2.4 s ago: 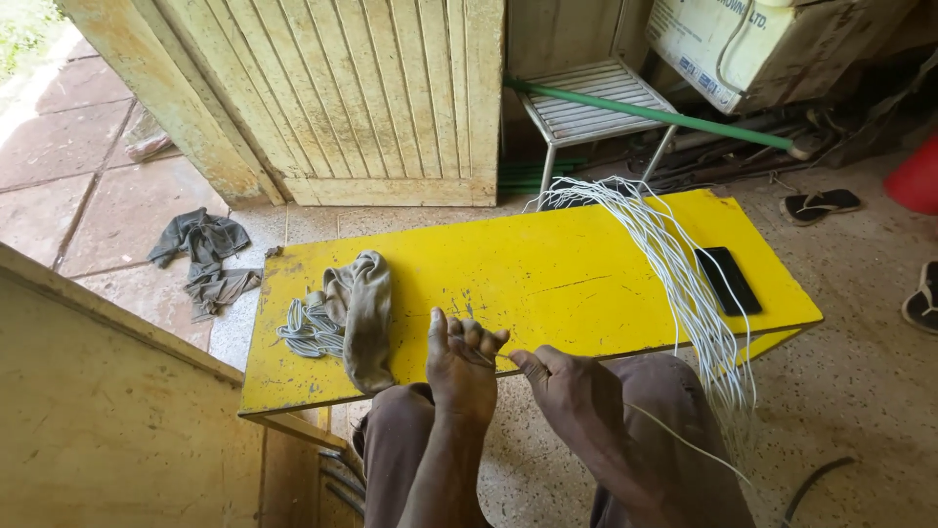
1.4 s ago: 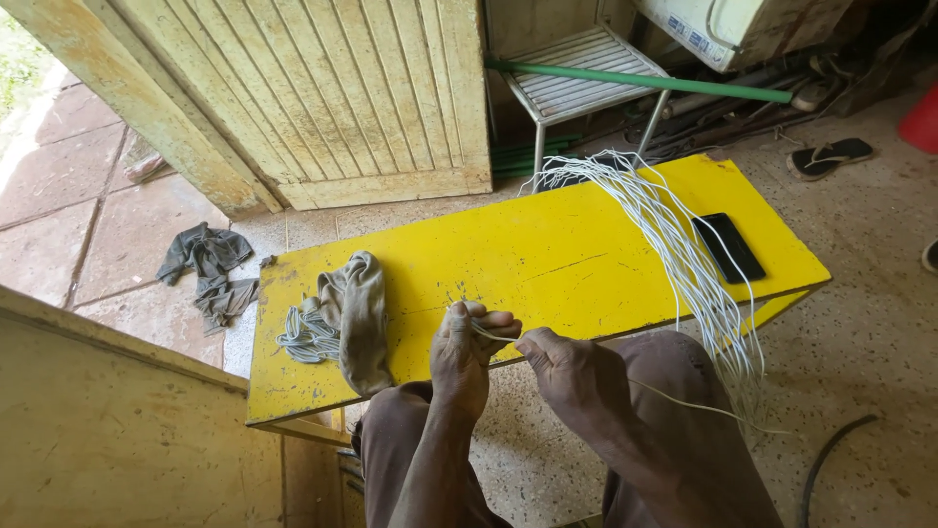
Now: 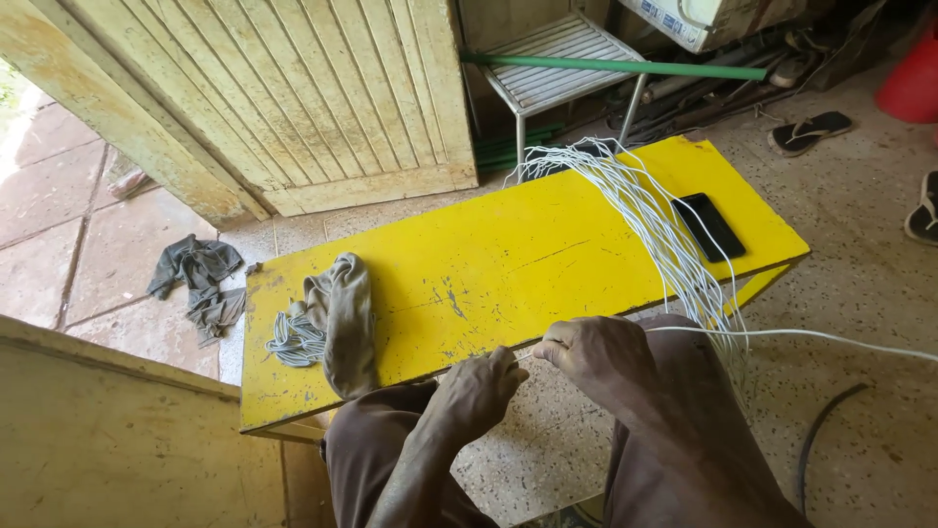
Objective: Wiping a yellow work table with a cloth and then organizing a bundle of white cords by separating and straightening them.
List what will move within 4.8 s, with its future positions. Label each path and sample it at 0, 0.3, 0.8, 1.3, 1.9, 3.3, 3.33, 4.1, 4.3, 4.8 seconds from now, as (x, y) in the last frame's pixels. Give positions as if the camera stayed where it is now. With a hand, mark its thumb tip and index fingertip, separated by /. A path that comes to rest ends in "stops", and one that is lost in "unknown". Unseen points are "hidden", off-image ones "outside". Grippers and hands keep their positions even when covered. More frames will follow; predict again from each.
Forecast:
white cord: (525, 353) (513, 337) (483, 326) (469, 359) (520, 348) (392, 327) (395, 328) (459, 351) (469, 359) (515, 367)
left hand: (523, 369)/(510, 380) (506, 346)/(502, 359) (433, 325)/(452, 327) (394, 335)/(434, 339) (487, 354)/(495, 330) (335, 333)/(376, 335) (339, 331)/(382, 333) (408, 330)/(444, 332) (412, 336)/(445, 339) (486, 371)/(501, 327)
right hand: (538, 350)/(561, 361) (531, 336)/(549, 336) (502, 331)/(515, 352) (498, 350)/(508, 367) (575, 355)/(603, 378) (451, 331)/(458, 321) (456, 332)/(465, 323) (514, 392)/(521, 386) (514, 406)/(522, 401) (582, 392)/(574, 390)

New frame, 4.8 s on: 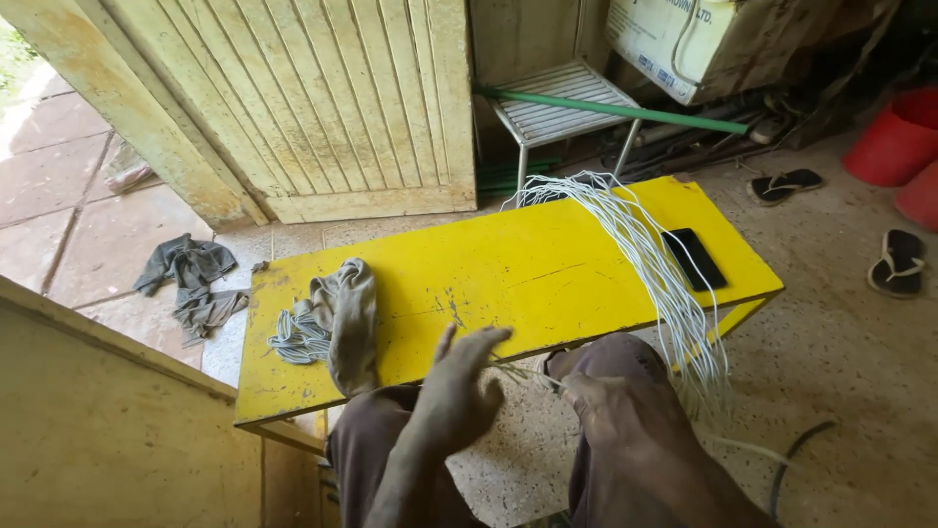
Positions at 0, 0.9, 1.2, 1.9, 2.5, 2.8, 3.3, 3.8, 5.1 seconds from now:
white cord: (519, 373) (364, 316) (395, 353) (415, 411) (419, 385) (419, 388) (419, 421) (419, 427) (370, 411)
left hand: (491, 373)/(508, 334) (314, 319)/(349, 306) (320, 324)/(356, 308) (383, 425)/(376, 440) (379, 362)/(414, 367) (385, 360)/(426, 359) (358, 364)/(398, 376) (389, 403)/(385, 403) (336, 347)/(402, 395)
right hand: (580, 400)/(572, 399) (473, 320)/(508, 352) (461, 386)/(480, 414) (453, 402)/(500, 413) (459, 401)/(454, 439) (455, 416)/(458, 455) (451, 438)/(472, 459) (445, 420)/(470, 429) (439, 414)/(451, 466)

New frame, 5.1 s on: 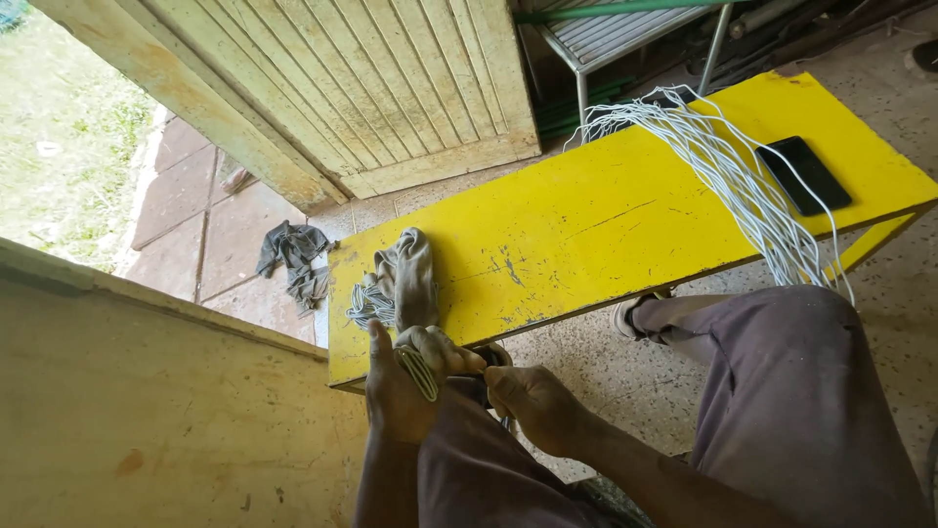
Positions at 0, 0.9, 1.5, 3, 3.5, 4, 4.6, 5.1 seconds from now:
white cord: (419, 373) (449, 353) (426, 344) (451, 357) (477, 354) (465, 326) (468, 362) (479, 360)
left hand: (378, 317)/(443, 357) (398, 348)/(406, 366) (385, 340)/(422, 349) (402, 341)/(420, 330) (470, 374)/(462, 370) (440, 326)/(470, 317) (432, 338)/(448, 314) (486, 372)/(482, 374)
right hand: (489, 371)/(507, 419) (506, 338)/(536, 352) (495, 359)/(504, 398) (511, 354)/(531, 358) (532, 328)/(579, 340) (526, 328)/(543, 381) (502, 340)/(554, 368) (525, 337)/(556, 327)

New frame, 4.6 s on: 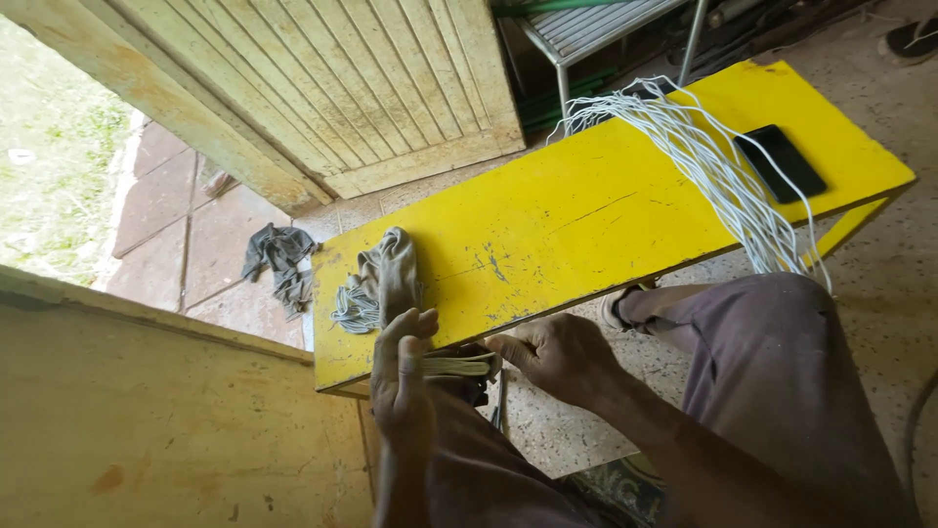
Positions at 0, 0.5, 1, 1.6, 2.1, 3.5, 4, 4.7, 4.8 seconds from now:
white cord: (454, 365) (466, 363) (454, 331) (444, 382) (431, 383) (468, 370) (469, 381) (422, 361) (363, 366)
left hand: (416, 342)/(433, 317) (473, 374)/(469, 376) (431, 324)/(465, 325) (401, 345)/(452, 358) (361, 353)/(408, 368) (430, 344)/(482, 349) (440, 355)/(487, 353) (392, 331)/(434, 330) (344, 340)/(372, 335)
right hand: (488, 342)/(541, 368) (510, 339)/(542, 327) (494, 336)/(514, 393) (477, 366)/(506, 423) (487, 371)/(500, 409) (507, 351)/(477, 356) (472, 413)/(454, 377) (478, 374)/(478, 353) (490, 359)/(494, 346)

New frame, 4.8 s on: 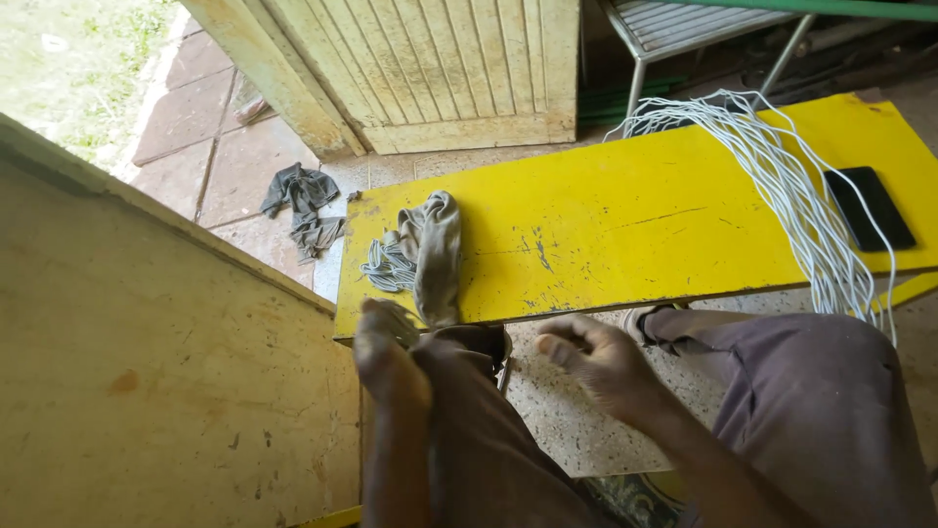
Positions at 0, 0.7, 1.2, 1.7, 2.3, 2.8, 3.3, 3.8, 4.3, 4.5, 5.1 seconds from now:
white cord: (396, 326) (380, 281) (393, 303) stops
white cord: (857, 198) (857, 198) (857, 198) (838, 175) (864, 183) outside (858, 173) (699, 144) (642, 177) (681, 169) (631, 170)
left hand: (382, 295)/(409, 297) (408, 254)/(400, 251) (555, 238)/(562, 242) (560, 234)/(569, 236) (562, 236)/(570, 240) (561, 235)/(568, 241) (536, 210)/(519, 176) (495, 224)/(510, 232) (527, 229)/(534, 232) (553, 217)/(555, 220) (528, 193)/(536, 189)
right hand: (539, 347)/(537, 334) (644, 254)/(641, 254) (808, 196)/(796, 199) (788, 201)/(789, 198) (864, 190)/(864, 189) (934, 173)/(928, 187) outside (856, 134)/(854, 143) (598, 193)/(604, 193) (583, 202)/(589, 196) (586, 171)/(595, 169)

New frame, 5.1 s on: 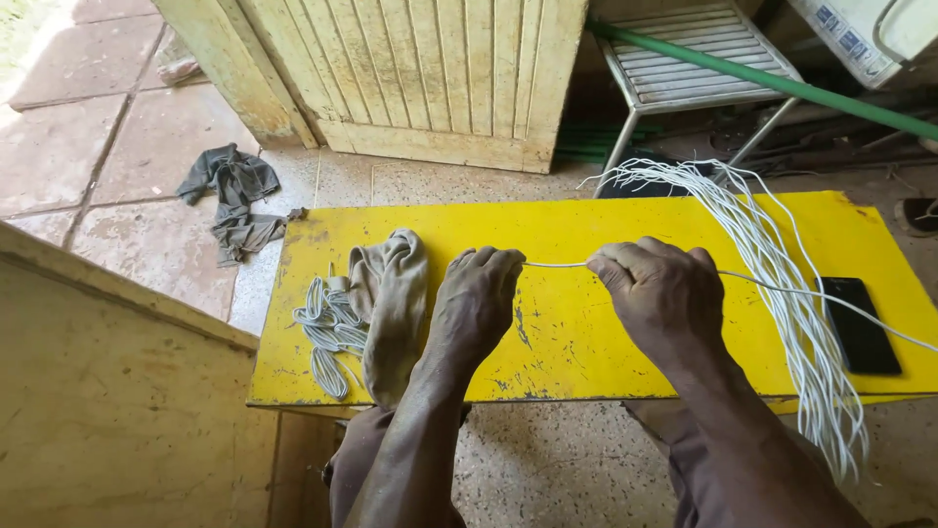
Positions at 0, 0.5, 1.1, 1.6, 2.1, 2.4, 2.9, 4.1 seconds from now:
white cord: (645, 267) (581, 254) (537, 265) (537, 278) (525, 282) (558, 278) (552, 277) (503, 283)
left hand: (515, 265)/(522, 258) (523, 251)/(523, 257) (471, 237)/(506, 243) (472, 230)/(518, 267) (424, 219)/(459, 264) (514, 284)/(517, 283) (517, 288)/(524, 292) (419, 256)/(452, 245)
right hand: (592, 257)/(599, 251) (591, 246)/(596, 242) (562, 258)/(551, 266) (552, 280)/(548, 303) (551, 287)/(539, 295) (586, 271)/(580, 281) (577, 269)/(576, 275) (517, 280)/(511, 312)

